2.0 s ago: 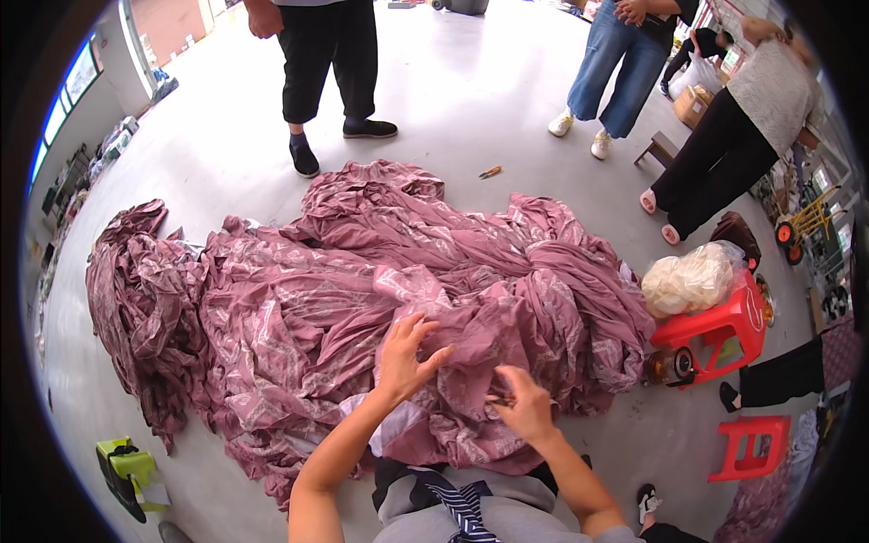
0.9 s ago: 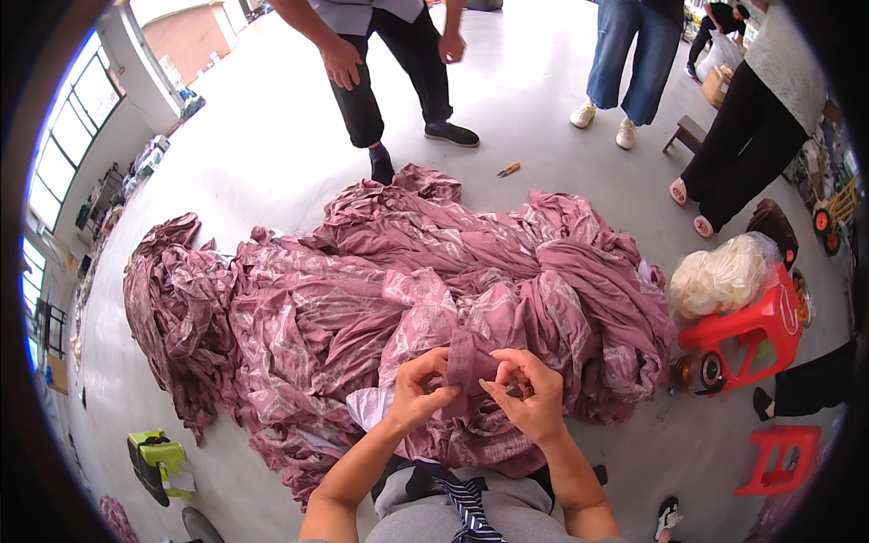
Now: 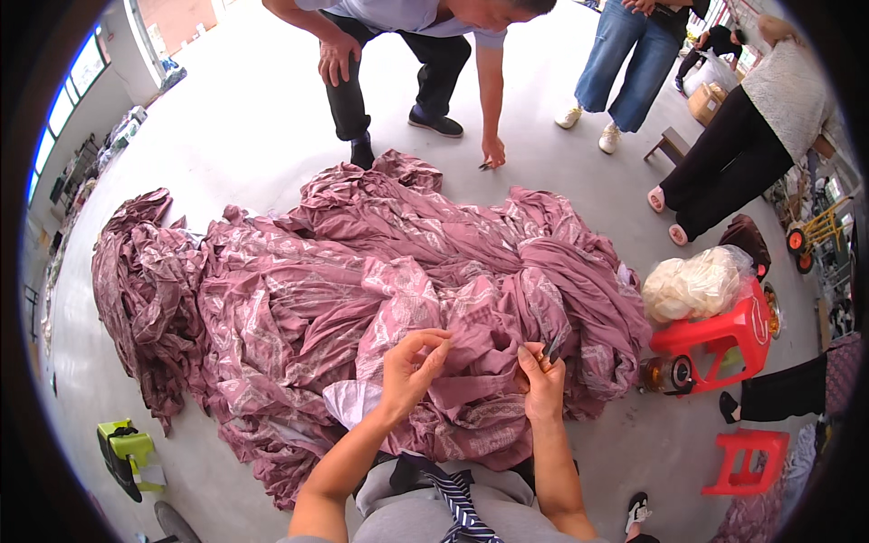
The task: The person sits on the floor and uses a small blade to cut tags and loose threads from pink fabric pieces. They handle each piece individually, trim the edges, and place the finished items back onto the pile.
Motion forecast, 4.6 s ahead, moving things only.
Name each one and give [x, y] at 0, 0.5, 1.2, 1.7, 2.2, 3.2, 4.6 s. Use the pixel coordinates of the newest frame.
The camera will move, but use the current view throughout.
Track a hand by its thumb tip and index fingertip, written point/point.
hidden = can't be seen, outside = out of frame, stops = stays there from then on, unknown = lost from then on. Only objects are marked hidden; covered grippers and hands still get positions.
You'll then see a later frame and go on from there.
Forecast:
small thread snips: [550, 349] [580, 357] [603, 340] [568, 338] [574, 329] [512, 350] [532, 370]
pink patterned fabric piece with pale lining: [478, 373] [494, 382] [502, 376] [496, 374] [492, 379] [477, 381] [444, 390]
left hand: [444, 349]/[446, 345] [483, 344]/[496, 335] [452, 345]/[470, 341] [468, 345]/[479, 342] [470, 352]/[485, 346] [469, 347]/[482, 345] [352, 345]/[347, 346]
right hand: [520, 350]/[516, 353] [554, 356]/[547, 359] [581, 339]/[578, 337] [561, 334]/[565, 335] [542, 320]/[544, 328] [505, 356]/[523, 347] [536, 369]/[530, 360]

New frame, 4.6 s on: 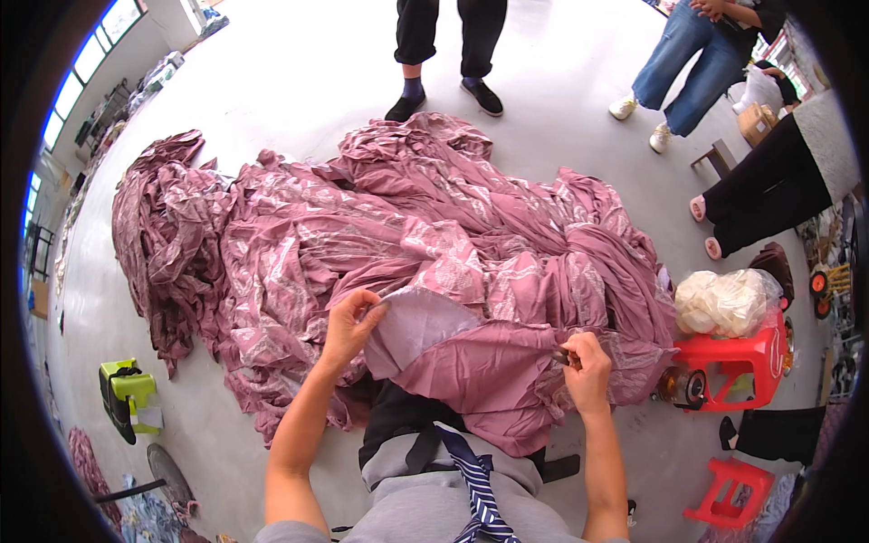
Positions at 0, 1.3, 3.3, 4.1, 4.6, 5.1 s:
small thread snips: [566, 358] [568, 375] [609, 353] [663, 291] [680, 313] [550, 334]
pink patterned fabric piece with pale lining: [475, 367] [520, 388] [533, 376] [538, 356] [536, 364] [515, 374]
left hand: [384, 306]/[378, 307] [524, 339]/[525, 345] [490, 329]/[482, 320] [508, 347]/[513, 326] [495, 341]/[499, 330] [506, 340]/[507, 336]
right hand: [569, 358]/[567, 347] [546, 364]/[563, 339] [592, 343]/[597, 345] [645, 274]/[643, 298] [664, 297]/[657, 309] [534, 338]/[550, 322]

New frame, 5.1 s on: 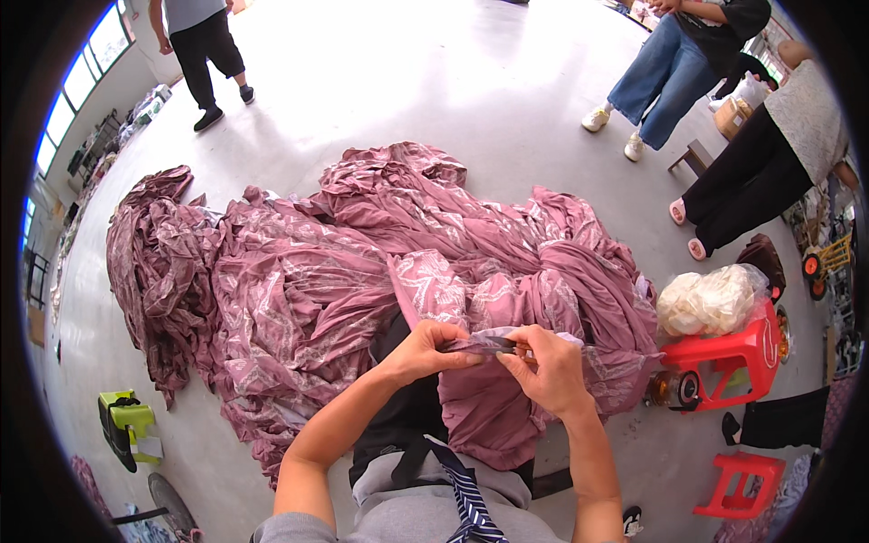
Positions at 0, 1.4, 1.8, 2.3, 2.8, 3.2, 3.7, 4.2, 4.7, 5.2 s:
small thread snips: [516, 350] [510, 352] [495, 351] [517, 338] [499, 348] [516, 348] [678, 399] [775, 420] [534, 383] [425, 424]
pink patterned fabric piece with pale lining: [486, 391] [487, 393] [486, 393] [483, 388] [484, 393] [483, 397] [492, 394] [554, 390] [461, 399] [453, 395]
left hand: [476, 359]/[477, 355] [465, 362]/[476, 351] [462, 364]/[474, 353] [455, 359]/[468, 349] [459, 363]/[471, 351] [461, 369]/[474, 356] [429, 352]/[440, 342] [438, 391]/[454, 378] [389, 396]/[388, 391] [379, 435]/[386, 417]
right hand: [501, 355]/[515, 339] [507, 359]/[518, 351] [493, 359]/[505, 346] [508, 350]/[518, 335] [490, 359]/[500, 341] [493, 364]/[495, 326] [519, 471]/[515, 467] [776, 399]/[771, 403] [529, 381]/[533, 374] [433, 422]/[427, 415]

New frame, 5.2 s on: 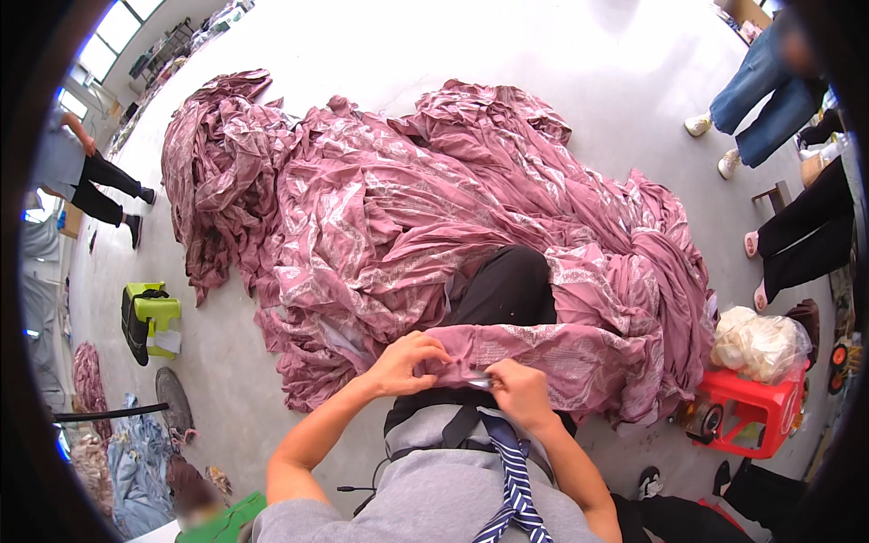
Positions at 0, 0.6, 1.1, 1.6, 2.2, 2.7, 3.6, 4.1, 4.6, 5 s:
small thread snips: [486, 379] [605, 351] [610, 344] [598, 371] [607, 372] [621, 315] [588, 320] [604, 310] [602, 329] [630, 318]
pink patterned fabric piece with pale lining: [523, 356] [551, 352] [556, 339] [546, 354] [538, 343] [530, 343] [519, 342] [525, 343] [544, 339] [550, 342]
left hand: [432, 380]/[445, 362] [502, 305]/[495, 317] [535, 301]/[547, 281] [526, 329]/[523, 293] [552, 291]/[532, 282] [546, 302]/[534, 288] [538, 300]/[524, 286] [538, 294]/[526, 282] [560, 285]/[549, 273] [545, 293]/[561, 293]
right hand: [495, 379]/[491, 371] [593, 352]/[604, 341] [593, 330]/[588, 336] [582, 355]/[584, 350] [587, 361]/[601, 351] [586, 306]/[588, 304] [576, 322]/[590, 315] [591, 320]/[605, 309] [584, 316]/[594, 307] [605, 314]/[604, 319]

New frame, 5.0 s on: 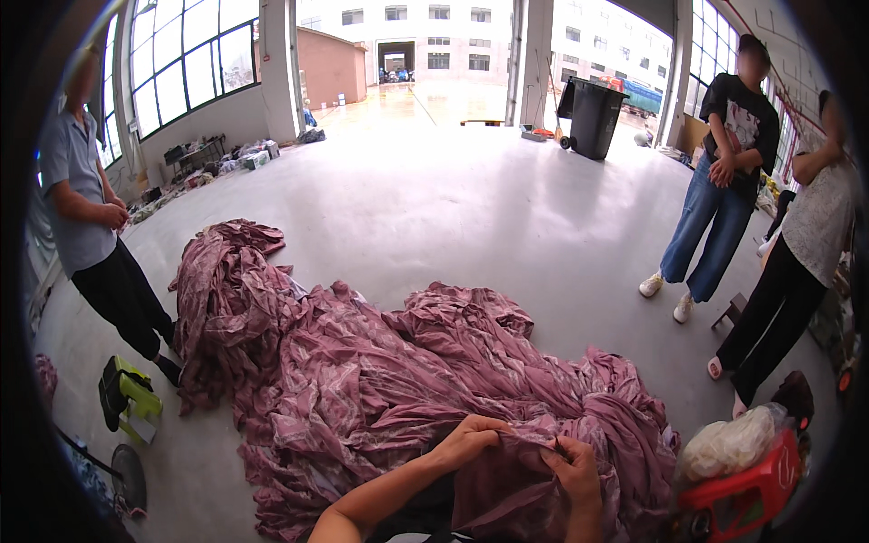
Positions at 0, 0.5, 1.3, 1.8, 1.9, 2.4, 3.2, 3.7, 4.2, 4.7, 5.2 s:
small thread snips: [562, 452] [577, 431] [600, 456] hidden hidden hidden hidden hidden hidden hidden hidden
pink patterned fabric piece with pale lining: [509, 486] [520, 479] [533, 490] [563, 501] [617, 489] [625, 477] [625, 477] hidden hidden hidden hidden
pink patterned fabric piece: hidden hidden hidden [376, 410] [376, 410] [376, 410] [421, 409] [498, 418] [504, 477] [482, 474] [468, 452]
left hand: [496, 443]/[509, 443] [510, 425]/[513, 433] [504, 425]/[511, 433] [472, 462]/[470, 462] [451, 452]/[450, 452] [398, 443]/[395, 432] [446, 370]/[447, 360] [433, 425]/[442, 406] [466, 537]/[481, 529] [448, 517]/[453, 511] [459, 511]/[456, 506]
right hand: [541, 452]/[542, 456] [558, 429]/[562, 444] [580, 447]/[582, 457] [601, 500]/[599, 499] [677, 487]/[681, 475] [683, 493]/[687, 487] [470, 405]/[472, 394] [619, 453]/[613, 438] [643, 507]/[650, 490] [530, 465]/[534, 464] [507, 462]/[512, 455]

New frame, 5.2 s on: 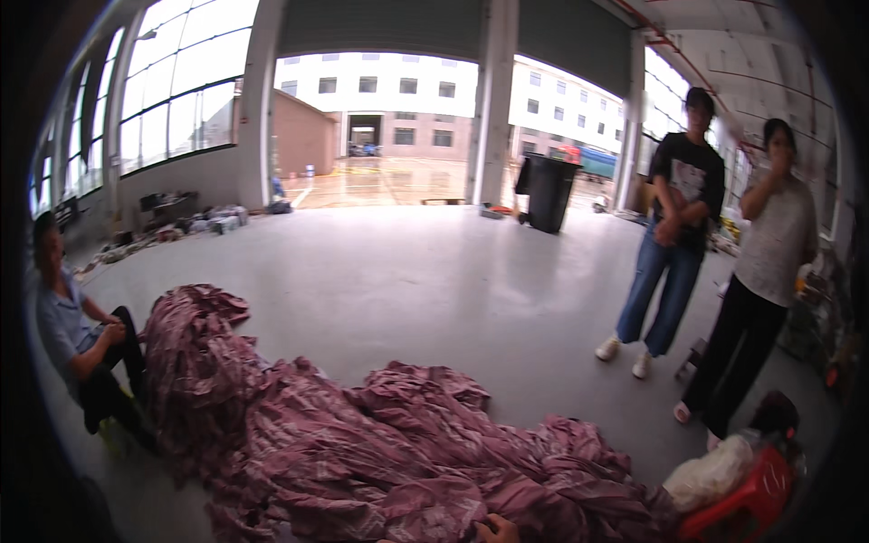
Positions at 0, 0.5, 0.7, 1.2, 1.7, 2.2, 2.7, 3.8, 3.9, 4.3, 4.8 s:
small thread snips: hidden hidden hidden hidden hidden hidden outside [515, 519] [524, 521] [561, 540] outside
pink patterned fabric piece: [434, 516] [437, 510] [438, 511] [441, 514] [444, 518] [430, 518] [482, 541] [486, 531] [487, 529] [482, 541] [493, 542]
left hand: outside outside outside outside outside [486, 537]/[497, 527] [448, 525]/[446, 513] [466, 516]/[473, 503] [464, 517]/[470, 503] [431, 515]/[434, 509] [448, 522]/[457, 504]
right hand: [474, 524]/[479, 518] [481, 531]/[485, 526] [486, 526]/[487, 517] [483, 539]/[485, 529] outside/[496, 539] outside outside [505, 515]/[509, 505] [512, 516]/[514, 508] [545, 531]/[551, 530] [544, 539]/[551, 539]

